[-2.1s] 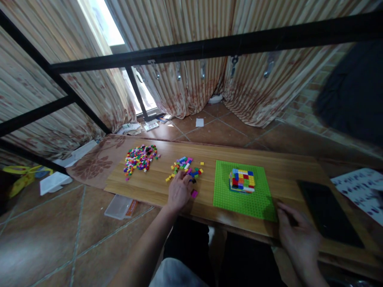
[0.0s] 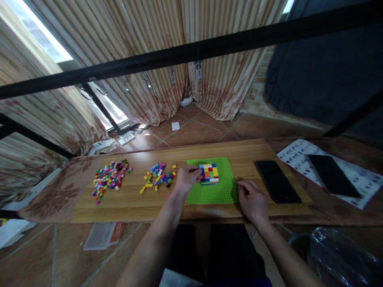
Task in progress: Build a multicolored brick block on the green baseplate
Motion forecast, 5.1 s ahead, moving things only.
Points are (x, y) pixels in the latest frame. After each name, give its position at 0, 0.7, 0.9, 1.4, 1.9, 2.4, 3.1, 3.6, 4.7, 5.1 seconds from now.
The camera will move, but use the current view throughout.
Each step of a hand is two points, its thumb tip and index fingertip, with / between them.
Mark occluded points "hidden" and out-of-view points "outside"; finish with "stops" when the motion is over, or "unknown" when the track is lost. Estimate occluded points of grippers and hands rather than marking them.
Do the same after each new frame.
left hand: (204, 170)/(201, 171) (203, 166)/(200, 169) (203, 167)/(200, 170) (205, 170)/(201, 170) (204, 171)/(200, 170) (204, 171)/(200, 170) (201, 171)/(201, 171) (203, 171)/(202, 173) (170, 197)/(168, 192) (170, 202)/(170, 201)

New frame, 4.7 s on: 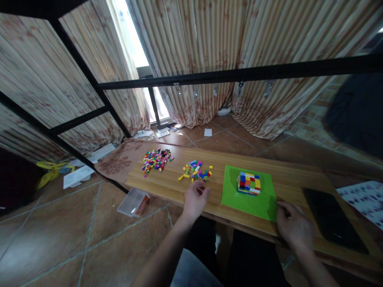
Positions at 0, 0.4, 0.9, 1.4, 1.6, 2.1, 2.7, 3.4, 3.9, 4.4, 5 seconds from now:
pink brick: hidden hidden hidden hidden hidden (194, 168) (228, 195) (258, 208) (261, 186) (258, 185) (257, 186)
left hand: (209, 189)/(206, 185) (205, 193)/(204, 193) (200, 172)/(199, 170) (200, 169)/(200, 172) (201, 168)/(199, 171) (201, 169)/(200, 170) (230, 192)/(226, 197) (262, 199)/(257, 208) (242, 181)/(238, 177) (252, 183)/(241, 172) (249, 182)/(243, 173)
right hand: (280, 208)/(277, 204) (280, 208)/(276, 204) (280, 206)/(276, 203) (281, 205)/(275, 202) (282, 206)/(275, 202) (282, 206)/(274, 201) (282, 205)/(274, 202) (264, 212)/(257, 208) (266, 188)/(261, 187) (261, 186)/(259, 186) (262, 184)/(261, 185)

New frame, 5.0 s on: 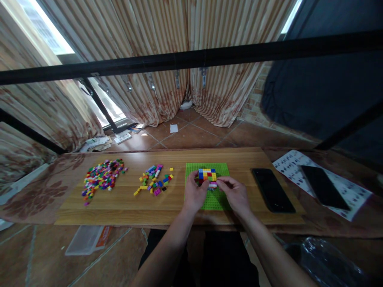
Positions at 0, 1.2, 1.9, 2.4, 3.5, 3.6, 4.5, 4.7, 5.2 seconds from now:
magenta brick: hidden (157, 192) (157, 192) (156, 195) (201, 211) (206, 210) (212, 182) stops
left hand: (207, 180)/(201, 172) (200, 185)/(192, 179) (157, 197)/(158, 192) (158, 197)/(156, 199) (199, 214)/(201, 215) (204, 212)/(206, 213) (215, 203)/(210, 184) stops
right hand: (217, 180)/(217, 181) (228, 183)/(226, 187) (197, 223)/(195, 223) (191, 227)/(190, 233) (205, 216)/(203, 209) (208, 211)/(206, 206) (215, 183)/(216, 183) stops

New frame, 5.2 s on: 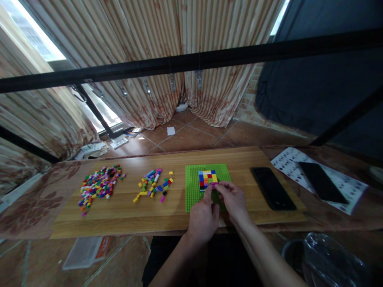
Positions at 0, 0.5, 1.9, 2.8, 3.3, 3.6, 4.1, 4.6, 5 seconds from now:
left hand: (216, 206)/(211, 185) (214, 206)/(209, 185) (217, 202)/(210, 181) (211, 203)/(211, 181) (208, 199)/(201, 180) (205, 206)/(202, 189) (165, 218)/(165, 205) (134, 213)/(130, 203) (145, 206)/(143, 194)
right hand: (215, 183)/(218, 185) (215, 182)/(217, 184) (214, 179)/(217, 178) (215, 179)/(215, 181) (223, 175)/(222, 181) (216, 178)/(215, 181) (216, 179)/(221, 177) (175, 207)/(171, 201) (161, 201)/(158, 196)

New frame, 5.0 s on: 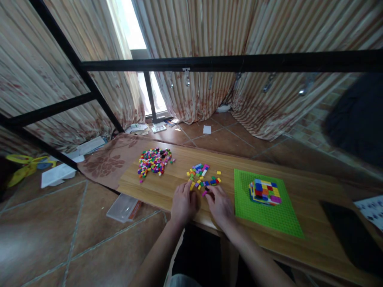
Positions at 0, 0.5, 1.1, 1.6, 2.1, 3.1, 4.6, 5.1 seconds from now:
left hand: (192, 193)/(193, 182) (200, 198)/(194, 182) (197, 196)/(194, 184) (195, 194)/(194, 184) (191, 192)/(193, 184) stops
right hand: (208, 195)/(204, 189) (203, 168)/(198, 163) (201, 168)/(194, 163) (207, 178)/(197, 175) (218, 184)/(210, 175) (297, 230)/(292, 218) (294, 238)/(282, 225) (295, 238)/(282, 226)

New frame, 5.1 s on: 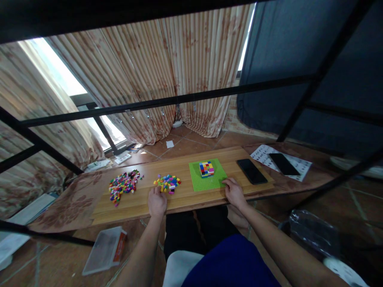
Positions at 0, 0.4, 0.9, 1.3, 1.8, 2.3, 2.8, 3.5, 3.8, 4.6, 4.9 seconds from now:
left hand: (161, 193)/(162, 188) (161, 194)/(162, 189) (162, 194)/(163, 189) (164, 195)/(164, 189) (167, 192)/(167, 188) (167, 191)/(166, 186) (168, 190)/(169, 185) (168, 190)/(168, 187) (166, 189)/(167, 186) (161, 189)/(163, 183) (161, 189)/(162, 184)
right hand: (228, 187)/(221, 184) (228, 187)/(222, 185) (227, 187)/(222, 185) (227, 187)/(222, 185) (226, 191)/(220, 188) (226, 192)/(220, 189) (226, 193)/(220, 190) (189, 192)/(184, 190) (181, 186)/(177, 184) (176, 183)/(173, 183) (169, 183)/(170, 183)

